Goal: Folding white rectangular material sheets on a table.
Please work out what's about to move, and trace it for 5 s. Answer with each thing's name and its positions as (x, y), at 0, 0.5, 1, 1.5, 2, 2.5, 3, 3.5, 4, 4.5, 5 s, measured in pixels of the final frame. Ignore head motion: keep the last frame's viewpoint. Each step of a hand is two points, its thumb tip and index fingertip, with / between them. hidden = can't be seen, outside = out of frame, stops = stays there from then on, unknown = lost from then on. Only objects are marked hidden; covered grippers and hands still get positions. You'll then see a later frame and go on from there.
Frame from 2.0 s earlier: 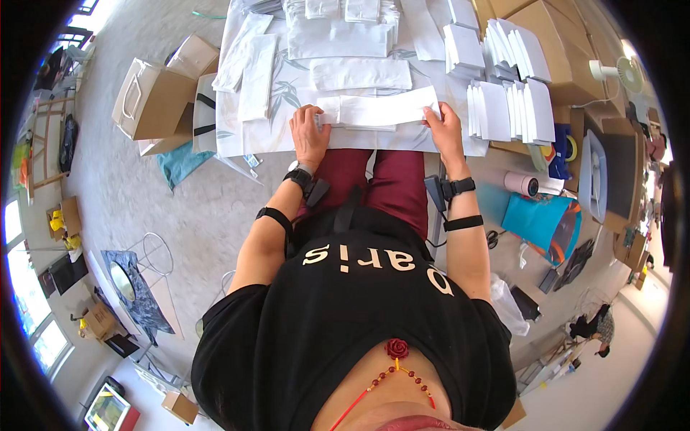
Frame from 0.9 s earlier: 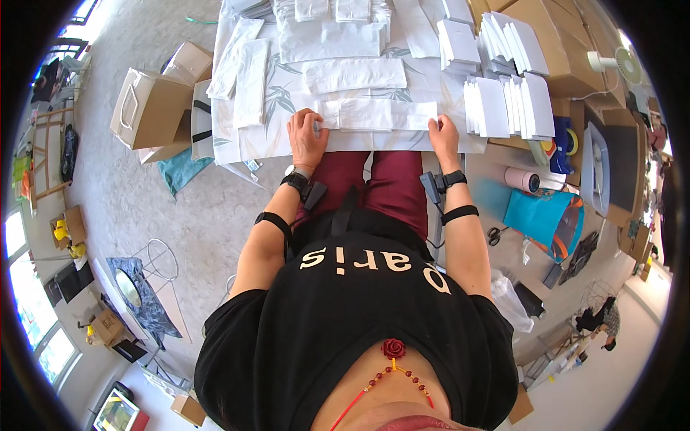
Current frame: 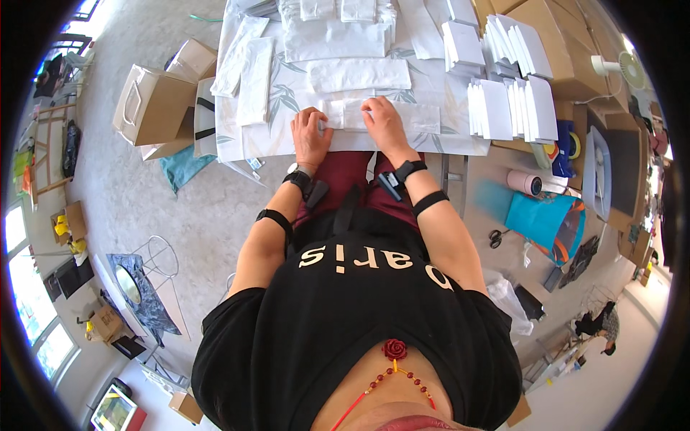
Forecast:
white rectangular material sheet: (397, 115) (389, 115) (390, 116) (393, 114) (381, 115) (380, 113) (379, 113) (380, 115) (409, 118) stops
left hand: (326, 129)/(324, 119) (324, 126)/(321, 118) (319, 112)/(314, 107) (333, 109)/(332, 103) (369, 110)/(358, 105) (341, 98)/(345, 103) (357, 123)/(356, 98) (368, 144)/(364, 107) (370, 94)/(373, 86) (390, 79)/(386, 78) (380, 70)/(376, 67)
right hand: (364, 114)/(365, 109) (349, 120)/(350, 109) (348, 124)/(345, 102) (347, 124)/(345, 101) (382, 116)/(385, 102) (389, 116)/(395, 107) (389, 118)/(395, 108) (393, 118)/(399, 106) (376, 121)/(379, 117) stops

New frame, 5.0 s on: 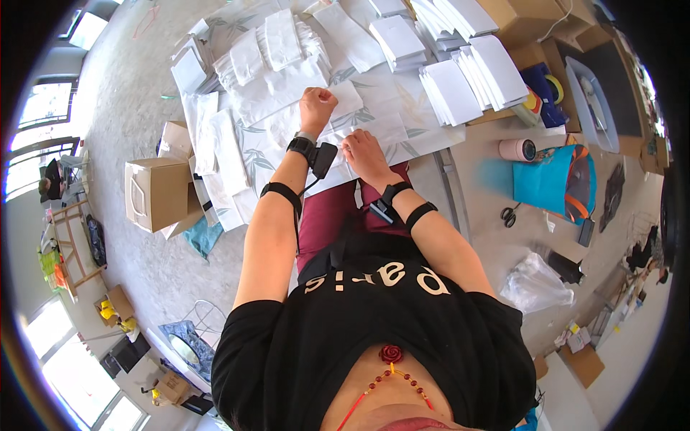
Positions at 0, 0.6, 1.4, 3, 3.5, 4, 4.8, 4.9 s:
white rectangular material sheet: (296, 85) (302, 83) (287, 93) (296, 163) stops
left hand: (333, 98)/(329, 97) (345, 101)/(342, 100) (278, 102)/(281, 100) (329, 155)/(325, 154) (336, 155)/(331, 148) stops

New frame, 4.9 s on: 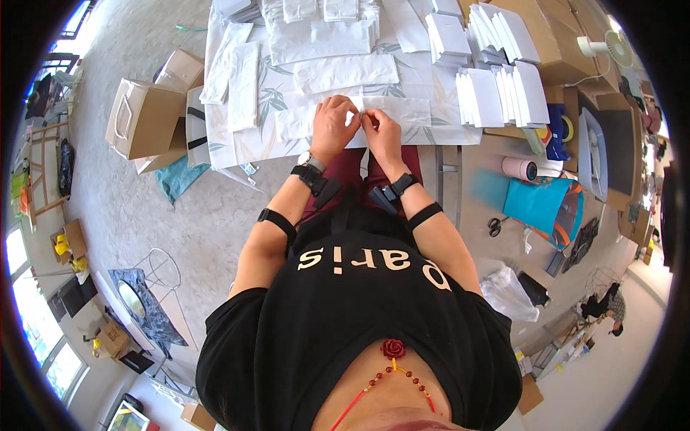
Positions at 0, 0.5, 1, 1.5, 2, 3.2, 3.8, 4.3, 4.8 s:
white rectangular material sheet: (313, 117) (312, 117) (313, 117) (314, 117) (313, 117) (312, 118) (338, 115) (315, 114) (314, 117)
left hand: (357, 116)/(354, 111) (358, 118)/(355, 112) (355, 113)/(353, 109) (359, 115)/(357, 110) (358, 114)/(356, 110) (355, 112)/(355, 105) (340, 100)/(338, 96) (349, 111)/(344, 98) (357, 122)/(349, 94)

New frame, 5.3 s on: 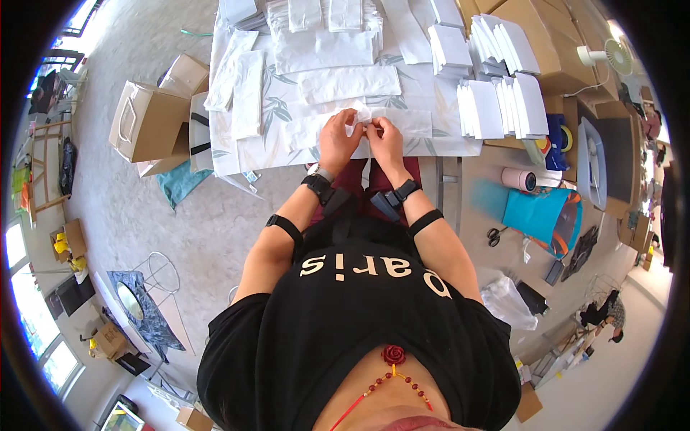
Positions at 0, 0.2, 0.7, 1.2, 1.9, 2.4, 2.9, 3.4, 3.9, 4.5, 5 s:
white rectangular material sheet: (409, 123) (409, 123) (409, 123) (409, 123) (409, 123) (409, 123) (409, 123) (409, 123) (397, 122) (396, 120) (392, 118)
white rectangular material sheet: (317, 128) (315, 127) (321, 127) (324, 127) (332, 122) (333, 121) (333, 121) (316, 125) stops
left hand: (360, 124)/(355, 112) (351, 118)/(348, 113) (277, 140)/(266, 135) (296, 137)/(280, 130) (295, 124)/(277, 120) (295, 125)/(276, 121) (295, 126)/(276, 121) (307, 122)/(294, 106) (378, 129)/(379, 112) (383, 131)/(383, 111) (384, 135)/(385, 112)
right hand: (368, 123)/(368, 123) (367, 126)/(366, 127) (374, 128)/(373, 130) (379, 127)/(379, 129) (381, 130)/(382, 135) (381, 130)/(384, 135) (381, 131)/(385, 135) (389, 129)/(399, 129) (423, 127)/(434, 123) (422, 120)/(426, 120) (402, 117)/(413, 107)

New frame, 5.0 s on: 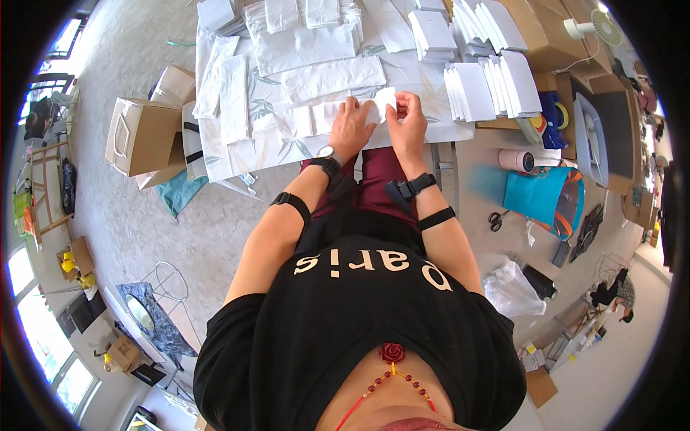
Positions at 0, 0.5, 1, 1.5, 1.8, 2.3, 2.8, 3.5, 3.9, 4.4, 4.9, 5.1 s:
white rectangular material sheet: (377, 108) (359, 107) (354, 114) (354, 114) (352, 113) (347, 116) stops
white rectangular material sheet: (310, 121) (310, 121) (310, 121) (310, 121) (310, 121) (310, 121) (310, 121) (310, 121) (262, 128) (263, 127) (270, 125) (272, 122)
left hand: (373, 126)/(371, 103) (341, 99)/(347, 111) (331, 109)/(329, 111) (333, 112)/(328, 114) (330, 113)/(324, 108) (338, 142)/(341, 126) (262, 138)/(237, 142) (274, 138)/(256, 138) (274, 133)/(255, 132) (263, 136)/(254, 136) (267, 127)/(258, 121) (266, 121)/(259, 121)
right hand: (388, 106)/(398, 95) (347, 119)/(351, 105) (383, 115)/(385, 107) (370, 113)/(369, 102) (371, 116)/(369, 102) (369, 126)/(367, 102) (362, 122)/(363, 102) (373, 127)/(375, 100) (318, 126)/(315, 115) (305, 134)/(302, 129) stops

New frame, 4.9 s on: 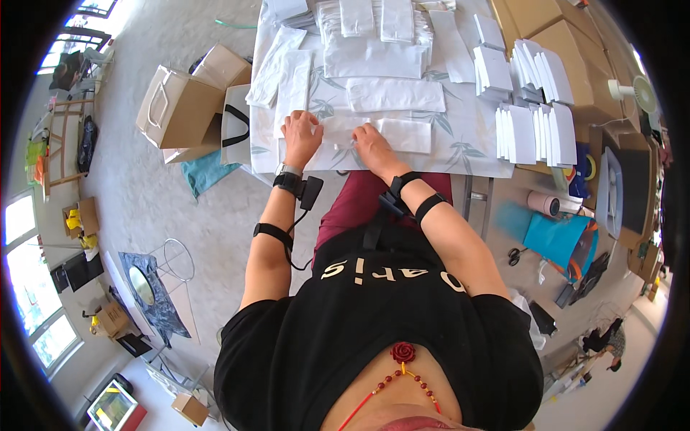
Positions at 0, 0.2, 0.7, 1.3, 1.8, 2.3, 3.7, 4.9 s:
white rectangular material sheet: (337, 129) (339, 127) (336, 130) (336, 129) (361, 113) (400, 121) (416, 134) (416, 135)
left hand: (321, 128)/(314, 120) (323, 123)/(314, 120) (313, 130)/(300, 127) (317, 132)/(302, 127) (375, 137)/(343, 106) (360, 142)/(338, 121) (363, 145)/(364, 136) (364, 147)/(364, 137)
right hand: (356, 144)/(355, 136) (356, 143)/(355, 135) (355, 141)/(355, 135) (354, 140)/(354, 135) (367, 114)/(374, 111) (440, 117)/(439, 116) (461, 149)/(460, 149) (466, 146)/(471, 148)

